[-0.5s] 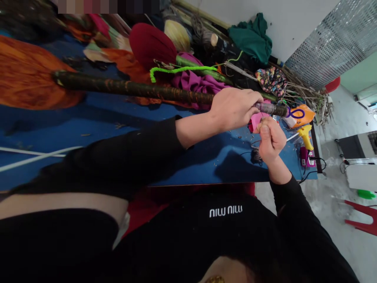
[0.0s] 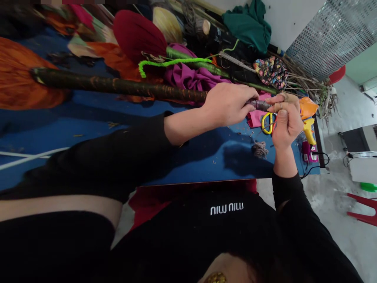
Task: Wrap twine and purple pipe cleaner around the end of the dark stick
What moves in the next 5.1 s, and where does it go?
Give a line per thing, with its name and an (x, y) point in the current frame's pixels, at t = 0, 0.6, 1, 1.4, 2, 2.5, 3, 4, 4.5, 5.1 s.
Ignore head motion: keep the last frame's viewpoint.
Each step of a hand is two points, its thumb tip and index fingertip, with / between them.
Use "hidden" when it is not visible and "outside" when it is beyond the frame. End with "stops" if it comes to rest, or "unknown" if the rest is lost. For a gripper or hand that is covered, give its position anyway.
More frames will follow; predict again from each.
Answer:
long dark stick with orange fabric head and purple loop: (144, 90) (148, 100) (146, 93) (147, 83) (143, 80) (142, 82) (147, 84) (149, 90) (150, 98) (149, 87)
small ball of grey twine: (259, 149) (259, 149) (260, 148) (261, 133) (259, 135) (258, 135) (256, 135) (261, 134) (262, 134) (271, 146)
left hand: (251, 105)/(255, 101) (252, 112)/(257, 106) (253, 107)/(261, 102) (253, 100)/(265, 95) (255, 95)/(265, 90) (255, 97)/(264, 92) (250, 103)/(261, 97) (248, 110)/(256, 107) (252, 115)/(259, 109) (253, 109)/(263, 102)
right hand: (284, 111)/(265, 109) (275, 102)/(262, 108) (310, 95)/(296, 105) (293, 96)/(291, 102) (264, 111)/(256, 119) (278, 125)/(260, 129) (272, 115)/(259, 125) (280, 108)/(268, 114) (274, 104)/(265, 115) (323, 95)/(312, 103)

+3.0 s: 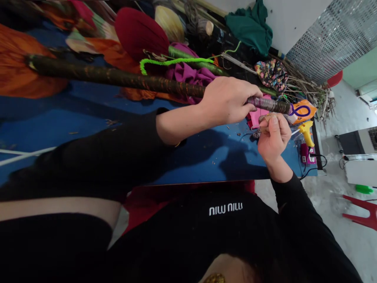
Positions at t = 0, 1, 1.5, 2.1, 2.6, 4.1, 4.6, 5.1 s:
long dark stick with orange fabric head and purple loop: (147, 83) (150, 89) (151, 97) (150, 86) (148, 79) (151, 88) (150, 91) (149, 93)
small ball of grey twine: (256, 136) (261, 136) (262, 135) (270, 148) hidden hidden (271, 152) (274, 150)
left hand: (251, 104)/(261, 99) (249, 111)/(256, 108) (252, 116)/(259, 111) (254, 110)/(264, 104) (256, 102)/(268, 95) (253, 109)/(258, 104) (252, 112)/(257, 107) (253, 113)/(260, 109)
right hand: (273, 117)/(259, 126) (281, 110)/(268, 116) (275, 106)/(265, 116) (321, 98)/(311, 106) (266, 111)/(259, 107) (287, 117)/(272, 121) (279, 104)/(271, 112) (286, 102)/(277, 112)

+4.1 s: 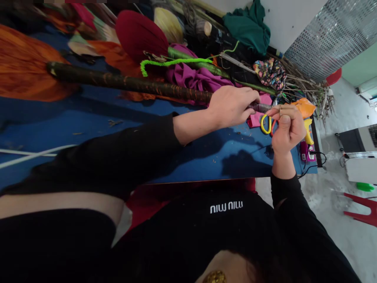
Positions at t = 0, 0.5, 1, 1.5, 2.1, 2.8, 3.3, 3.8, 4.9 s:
long dark stick with orange fabric head and purple loop: (152, 88) (150, 91) (150, 93) (152, 81) (150, 79) (150, 83) (149, 86) (151, 92) (156, 83)
small ball of grey twine: hidden (270, 150) (273, 148) (266, 139) hidden hidden (263, 142) (264, 142) (270, 138)
left hand: (252, 108)/(257, 103) (251, 111)/(256, 106) (253, 112)/(259, 108) (253, 106)/(266, 98) (254, 98)/(266, 92) (254, 105)/(260, 97) (251, 107)/(258, 101) (250, 112)/(257, 106) (253, 106)/(264, 100)
right hand: (285, 115)/(271, 120) (277, 102)/(270, 110) (284, 101)/(275, 110) (298, 94)/(296, 91) (263, 125)/(256, 122) (253, 130)/(247, 136) (283, 120)/(267, 118) (276, 104)/(264, 110) (301, 97)/(295, 106)

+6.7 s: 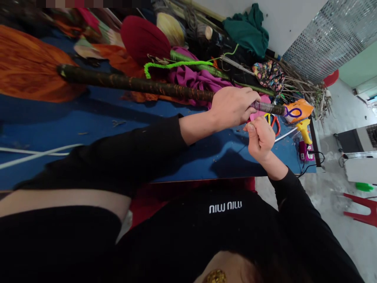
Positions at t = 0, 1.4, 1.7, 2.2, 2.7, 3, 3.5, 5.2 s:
long dark stick with orange fabric head and purple loop: (156, 88) (157, 94) (157, 96) (154, 91) (158, 80) (157, 75) (148, 74) (157, 93)
small ball of grey twine: hidden (257, 135) (257, 134) (268, 134) (275, 136) hidden hidden (259, 132)
left hand: (255, 108)/(256, 102) (248, 116)/(256, 112) (250, 118)/(262, 107) (251, 110)/(260, 106) (252, 99)/(264, 91) (255, 93)/(267, 86) (254, 89)/(263, 84) (250, 110)/(254, 106)
right hand: (250, 125)/(243, 133) (275, 104)/(266, 114) (269, 104)/(263, 114) (306, 104)/(294, 111) (275, 109)/(277, 114) (269, 99)/(263, 100) (280, 113)/(263, 113) (275, 96)/(262, 95)

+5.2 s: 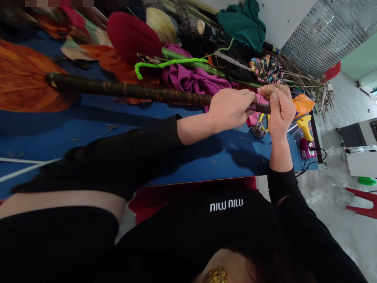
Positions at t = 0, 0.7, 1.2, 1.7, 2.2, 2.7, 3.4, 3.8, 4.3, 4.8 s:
long dark stick with orange fabric head and purple loop: (150, 94) (151, 94) (150, 82) (144, 78) (145, 83) (148, 83) (149, 88) (149, 94) (148, 92) (149, 80)
small ball of grey twine: (259, 130) (260, 131) (276, 130) hidden hidden hidden hidden hidden (276, 130) (277, 130)
left hand: (249, 108)/(253, 103) (250, 109)/(256, 103) (255, 102)/(264, 96) (254, 94)/(266, 84) (253, 97)/(262, 87) (254, 100)/(258, 92) (251, 106)/(258, 102) (251, 109)/(258, 101) (251, 108)/(259, 101) (254, 98)/(265, 89)
right hand: (273, 92)/(260, 91) (283, 90)/(272, 99) (302, 93)/(299, 100) (258, 104)/(256, 112) (272, 112)/(259, 122) (256, 118)/(248, 127) (287, 98)/(273, 104) (275, 95)/(264, 103) (311, 94)/(298, 104) (277, 96)/(277, 99)

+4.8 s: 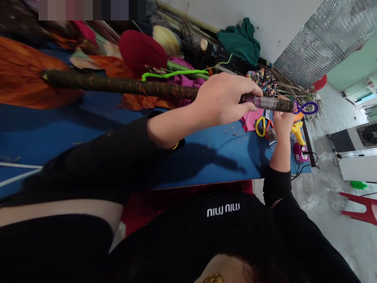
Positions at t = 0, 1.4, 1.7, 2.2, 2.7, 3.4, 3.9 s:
long dark stick with orange fabric head and purple loop: (154, 89) (151, 92) (151, 92) (152, 95) (154, 100) (153, 98) (157, 88)
left hand: (251, 105)/(260, 97) (249, 107)/(253, 99) (249, 108)/(253, 100) (248, 111)/(253, 106) (250, 116)/(253, 109) (248, 114)/(255, 107) (251, 105)/(260, 98)
right hand: (271, 104)/(271, 106) (257, 123)/(247, 129) (260, 124)/(248, 128) (282, 113)/(267, 115) (272, 104)/(261, 112) (301, 102)/(291, 112) unknown

